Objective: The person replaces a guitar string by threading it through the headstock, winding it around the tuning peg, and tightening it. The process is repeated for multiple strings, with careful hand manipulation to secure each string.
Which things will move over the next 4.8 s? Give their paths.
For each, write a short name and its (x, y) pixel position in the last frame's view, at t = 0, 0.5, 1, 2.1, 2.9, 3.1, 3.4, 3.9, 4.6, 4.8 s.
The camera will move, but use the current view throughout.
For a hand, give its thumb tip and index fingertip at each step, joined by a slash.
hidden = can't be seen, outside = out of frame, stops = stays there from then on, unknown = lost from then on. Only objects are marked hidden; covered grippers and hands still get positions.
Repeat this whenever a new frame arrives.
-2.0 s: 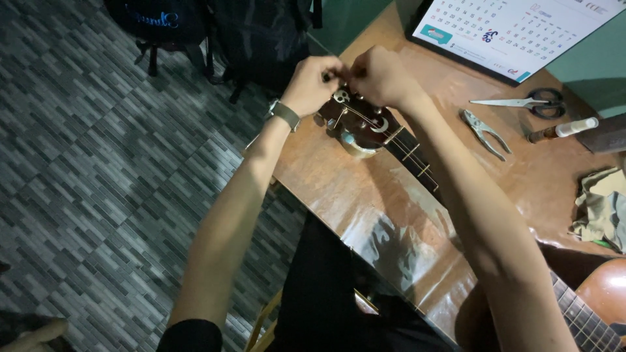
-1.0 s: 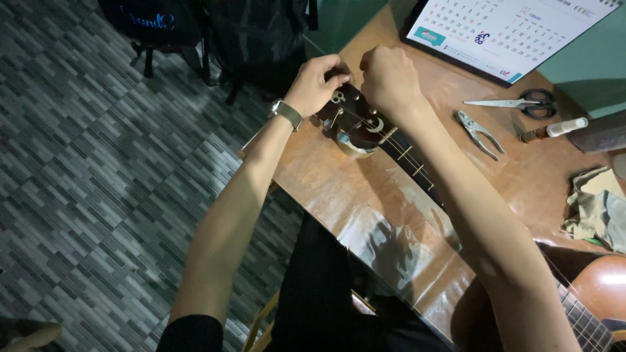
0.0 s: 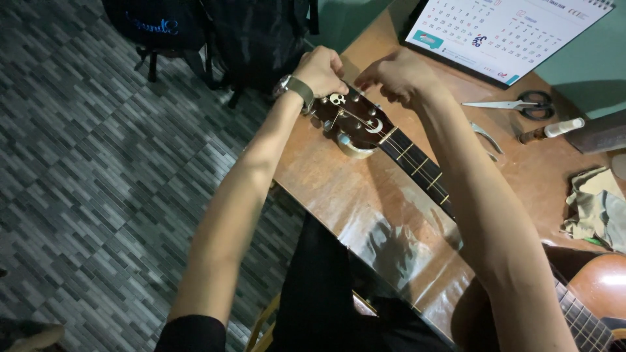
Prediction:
thin metal guitar string: (353, 88) (355, 87) (357, 86) (340, 84) (343, 78) (345, 76) (351, 75) (351, 79) (352, 76) (355, 74)
left hand: (348, 91)/(342, 79) (332, 91)/(349, 86) (343, 93)/(350, 84) (331, 78)/(329, 79) (338, 70)/(338, 69) (342, 71)/(347, 64) (350, 74)/(358, 67) (349, 74)/(356, 73) (351, 80)/(353, 84) (352, 73)/(357, 75)
right hand: (365, 81)/(355, 86) (368, 81)/(360, 89) (367, 83)/(361, 88) (345, 85)/(345, 89) (345, 84)/(346, 87) (346, 84)/(344, 84) (359, 82)/(356, 86) (346, 80)/(346, 86) (360, 78)/(362, 73) (361, 66)/(361, 71)

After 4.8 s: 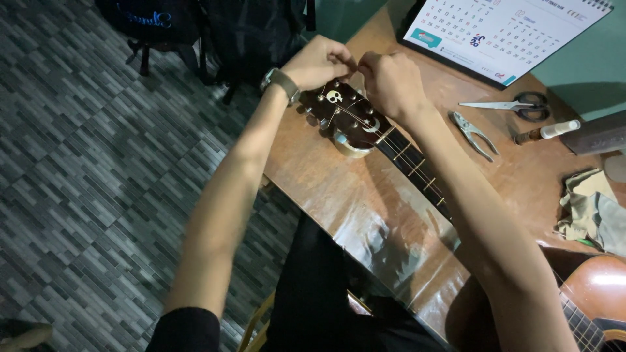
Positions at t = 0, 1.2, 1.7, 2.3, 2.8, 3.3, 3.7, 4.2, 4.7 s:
thin metal guitar string: (356, 71) (359, 83) (350, 77) (353, 79) (356, 78) (362, 74) (364, 86) (364, 76) (358, 76)
left hand: (353, 70)/(358, 72) (353, 68)/(349, 68) (349, 70)/(345, 67) (350, 71)/(347, 70) (351, 72)/(348, 71) (349, 71)/(348, 69) (349, 67)/(348, 66) (352, 72)/(346, 68) (358, 75)/(348, 75)
right hand: (361, 63)/(361, 69) (373, 65)/(366, 74) (348, 80)/(350, 78) (355, 83)/(357, 83) (362, 74)/(365, 78) (383, 61)/(377, 69) (386, 82)/(379, 91) (372, 69)/(376, 86) (361, 75)/(367, 64)

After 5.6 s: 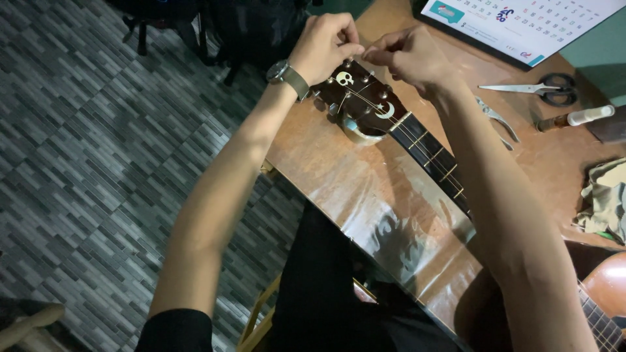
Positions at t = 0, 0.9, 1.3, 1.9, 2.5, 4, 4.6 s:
thin metal guitar string: (363, 53) (365, 50) (362, 45) (355, 46) (364, 54) (372, 45) (354, 35)
left hand: (365, 46)/(354, 48) (364, 49)/(357, 51) (360, 39)/(359, 41) (352, 39)/(349, 40) (366, 53)/(361, 50) (366, 55)/(372, 41) (340, 35)/(352, 36)
right hand: (365, 58)/(363, 59) (374, 45)/(380, 47) (367, 54)/outside (349, 58)/(356, 63) (366, 57)/(368, 61) (384, 40)/(376, 26) (350, 34)/(353, 31)

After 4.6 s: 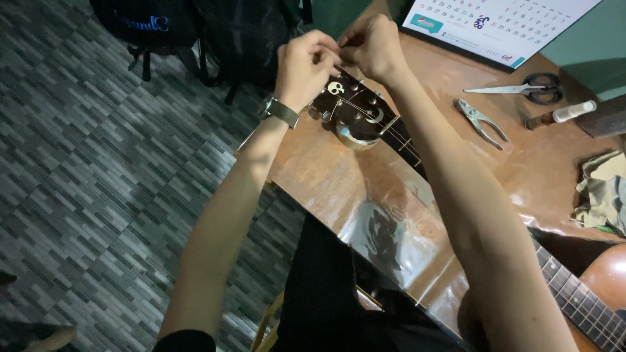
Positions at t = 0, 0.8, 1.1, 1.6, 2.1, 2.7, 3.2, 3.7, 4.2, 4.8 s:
thin metal guitar string: (340, 52) (346, 62) (346, 66) (345, 68) (347, 64) (348, 73) (345, 72) (347, 64) (365, 89) (363, 72)
left hand: (327, 53)/(338, 54) (340, 66)/(339, 69) (339, 62)/(338, 63) (337, 57)/(334, 59) (344, 60)/(343, 59) (346, 76)/(345, 72) (336, 56)/(338, 54) (344, 57)/(344, 57) (345, 59)/(349, 50) (348, 52)/(344, 56)
right hand: (338, 51)/(340, 48) (350, 56)/(348, 59) (349, 68)/(348, 70) (350, 75)/(349, 77) (346, 76)/(347, 76) (350, 75)/(349, 75) (352, 79)/(347, 77) (357, 69)/(347, 70) (385, 109)/(392, 96) (378, 78)/(390, 59)

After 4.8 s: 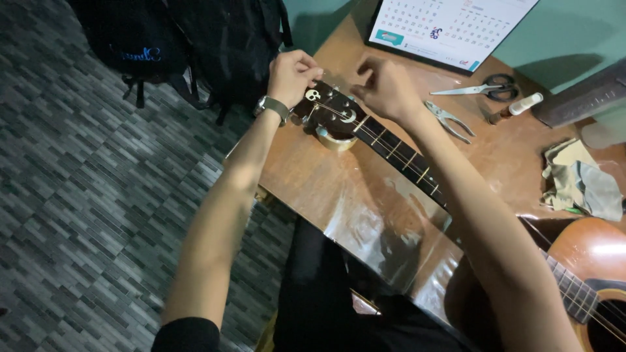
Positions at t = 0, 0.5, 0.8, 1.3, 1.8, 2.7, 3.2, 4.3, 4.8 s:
thin metal guitar string: (336, 86) (317, 73) (319, 82) (317, 80) (317, 80) (326, 81) (316, 80) (318, 78) (315, 74)
left hand: (322, 70)/(318, 72) (315, 77)/(319, 73) (321, 84)/(315, 87) (309, 88)/(313, 82) (304, 90)/(314, 74) (322, 89)/(322, 90) (307, 81)/(309, 82) (314, 79)/(312, 81) (315, 78)/(318, 79)
right hand: (349, 89)/(358, 73) (319, 75)/(319, 77) (317, 76)/(319, 82) (328, 69)/(321, 78) (328, 80)/(324, 88) (329, 81)/(326, 88) (324, 76)/(327, 85) (322, 84)/(320, 84) (320, 72)/(314, 69)

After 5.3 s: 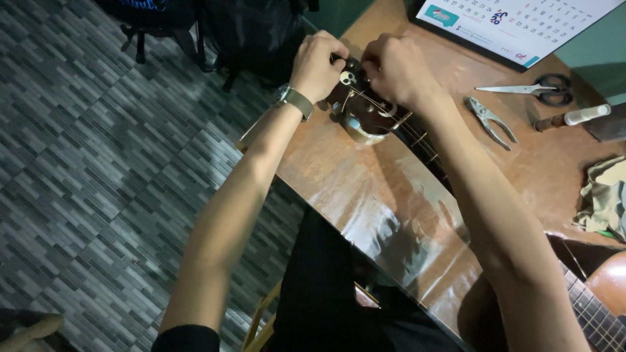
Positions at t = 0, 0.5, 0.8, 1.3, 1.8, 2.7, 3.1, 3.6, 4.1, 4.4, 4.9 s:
right hand: (371, 62)/(367, 68) (369, 62)/(367, 71) (366, 61)/(366, 70) (360, 64)/(362, 72) (347, 68)/(361, 65) (373, 65)/(369, 70) (374, 68)/(369, 73) (373, 59)/(367, 65) (355, 76)/(358, 72) (368, 75)/(362, 77) (371, 68)/(369, 69)

